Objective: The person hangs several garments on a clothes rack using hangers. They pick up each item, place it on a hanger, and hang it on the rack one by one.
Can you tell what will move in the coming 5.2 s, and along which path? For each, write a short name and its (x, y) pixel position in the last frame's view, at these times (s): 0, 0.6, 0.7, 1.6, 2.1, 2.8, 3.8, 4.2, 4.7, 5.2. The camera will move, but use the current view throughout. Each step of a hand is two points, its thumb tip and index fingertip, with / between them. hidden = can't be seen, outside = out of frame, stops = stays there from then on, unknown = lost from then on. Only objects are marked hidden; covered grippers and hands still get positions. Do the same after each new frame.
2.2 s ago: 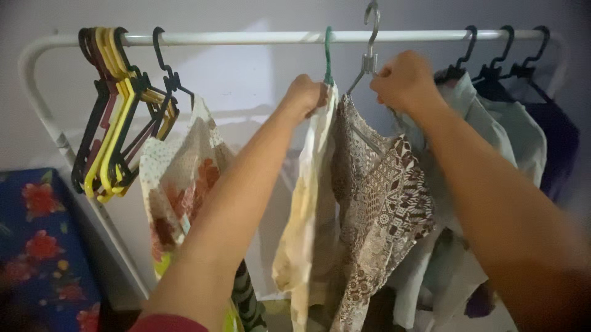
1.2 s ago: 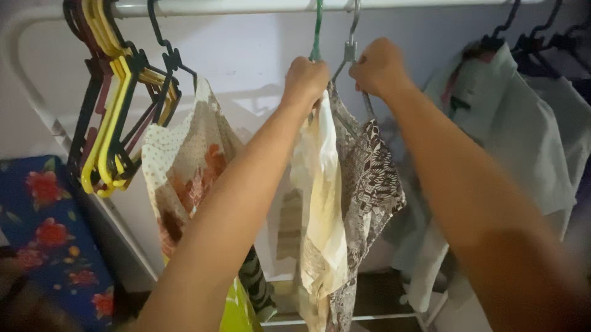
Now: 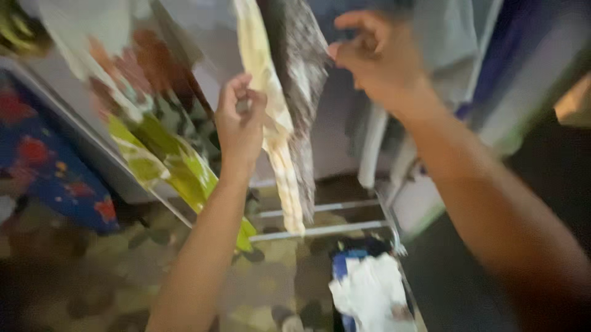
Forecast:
black plastic hanger: hidden hidden hidden outside outside hidden (433, 305) (415, 307) (405, 314) (412, 311)
white printed T-shirt: (371, 293) (371, 293) (371, 293) (371, 293) (371, 293) (371, 293) (371, 293) (371, 293) (371, 306) (380, 295)
left hand: (262, 97)/(250, 79) (240, 177)/(230, 162) (203, 161)/(191, 147) (65, 12)/outside (75, 19)/(63, 5) (70, 32)/(61, 15) (378, 297)/(375, 291) (359, 289)/(355, 284) (359, 282)/(352, 269) (385, 298)/(386, 290)
right hand: (334, 50)/(340, 28) (273, 164)/(271, 156) (242, 145)/(238, 137) outside outside unknown

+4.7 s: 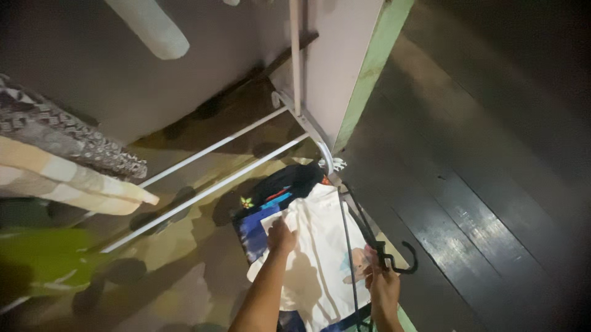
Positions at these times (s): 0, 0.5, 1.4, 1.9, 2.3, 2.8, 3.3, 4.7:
black plastic hanger: (368, 256) (375, 253) outside outside hidden outside outside hidden
white printed T-shirt: (321, 256) (317, 255) (496, 322) hidden hidden hidden hidden hidden
left hand: (296, 230)/(281, 216) (329, 254)/(326, 239) (436, 269)/(435, 220) unknown
right hand: (372, 255)/(366, 257) (359, 254)/(363, 252) (556, 259)/(516, 202) unknown

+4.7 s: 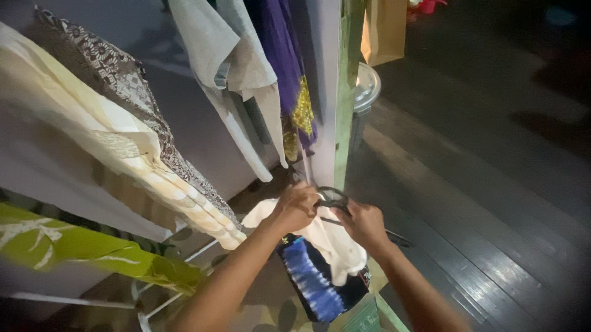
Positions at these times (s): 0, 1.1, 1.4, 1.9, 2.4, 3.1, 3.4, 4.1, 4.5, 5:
black plastic hanger: (346, 212) (338, 220) (337, 218) (349, 208) (356, 208) (369, 206) (367, 202) (363, 196) (341, 186) (251, 116)
white printed T-shirt: (328, 240) (331, 256) (328, 253) (349, 244) (342, 243) (361, 250) (363, 247) (356, 243) (342, 242) (296, 211)
left hand: (314, 206)/(316, 203) (311, 220)/(310, 214) (304, 224)/(306, 212) (293, 218)/(294, 210) (298, 209)/(299, 203) (274, 201)/(275, 196) (311, 200)/(314, 189) (306, 195)/(306, 185) (286, 184)/(286, 176) (230, 130)/(210, 113)
right hand: (336, 211)/(344, 207) (374, 236)/(373, 220) (375, 224)/(372, 220) (396, 212)/(392, 211) (375, 208)/(373, 205) (386, 197)/(388, 200) (390, 195)/(390, 198) (405, 215)/(403, 204) (414, 219)/(412, 213) (329, 159)/(337, 148)

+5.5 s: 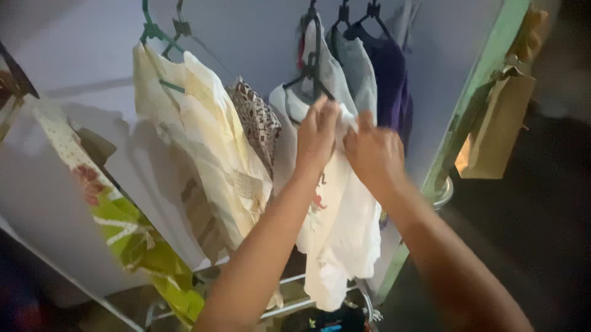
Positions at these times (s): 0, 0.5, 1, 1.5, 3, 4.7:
black plastic hanger: (311, 81) (283, 25) (286, 34) (289, 31) (296, 31) hidden
white printed T-shirt: (332, 207) (305, 155) (308, 155) (308, 150) (314, 144) (308, 172)
left hand: (336, 105)/(325, 97) (307, 43)/(297, 35) (307, 51)/(297, 44) (309, 49)/(295, 42) (317, 57)/(304, 43) (325, 92)/(300, 69)
right hand: (349, 132)/(362, 125) (309, 65)/(318, 54) (304, 70)/(313, 59) (300, 75)/(314, 68) (366, 56)/(369, 55) (364, 89)/(381, 82)

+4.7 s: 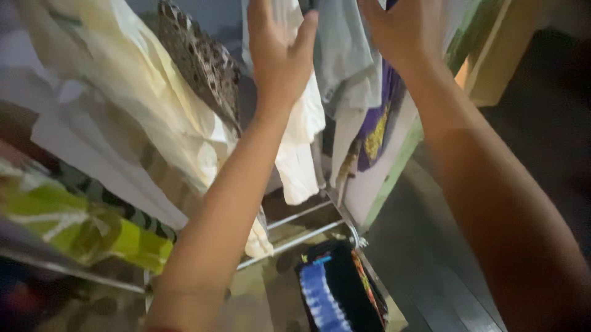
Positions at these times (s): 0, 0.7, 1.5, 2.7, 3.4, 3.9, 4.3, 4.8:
yellow plastic hanger: hidden hidden outside outside (380, 257) (396, 310) (381, 310) (379, 317)
black and blue tie-dye garment: (334, 295) (334, 295) (334, 295) (334, 295) (334, 295) (334, 295) (334, 295) (353, 285)
left hand: (313, 17)/outside (109, 225)/(80, 207) outside outside (359, 284)/(362, 271) outside outside outside
right hand: (364, 10)/outside (142, 172)/(131, 146) outside outside (413, 273)/(399, 270) (407, 315)/(400, 318) (387, 318)/(384, 318) (379, 323)/(377, 325)

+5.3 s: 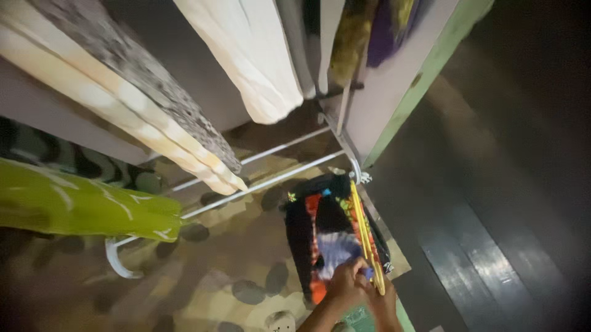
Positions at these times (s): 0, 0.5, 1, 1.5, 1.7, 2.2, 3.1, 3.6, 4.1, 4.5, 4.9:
yellow plastic hanger: (368, 242) (391, 199) outside (460, 214) (436, 258) (421, 270) (583, 225) outside (486, 213) (409, 158) outside
black and blue tie-dye garment: (337, 244) (355, 244) (493, 258) (399, 237) (380, 259) (388, 258) (421, 263) (457, 270) (401, 282) (397, 323) (427, 274)
left hand: (360, 276)/(365, 271) (347, 303)/(318, 262) (364, 281)/(344, 243) (357, 198)/(349, 184) (364, 190)/(358, 182) (359, 185)/(353, 181) (397, 280)/(385, 264) (335, 260)/(334, 248) (384, 199)/(373, 176) (413, 225)/(399, 188) (330, 233)/(319, 225)
right hand: (364, 279)/(367, 277) (380, 233)/(374, 235) outside/(582, 254) (441, 224)/(439, 219) (415, 254)/(421, 243) (413, 270)/(413, 273) (565, 222)/(559, 214) outside (465, 209)/(459, 207) (400, 204)/(399, 187) outside

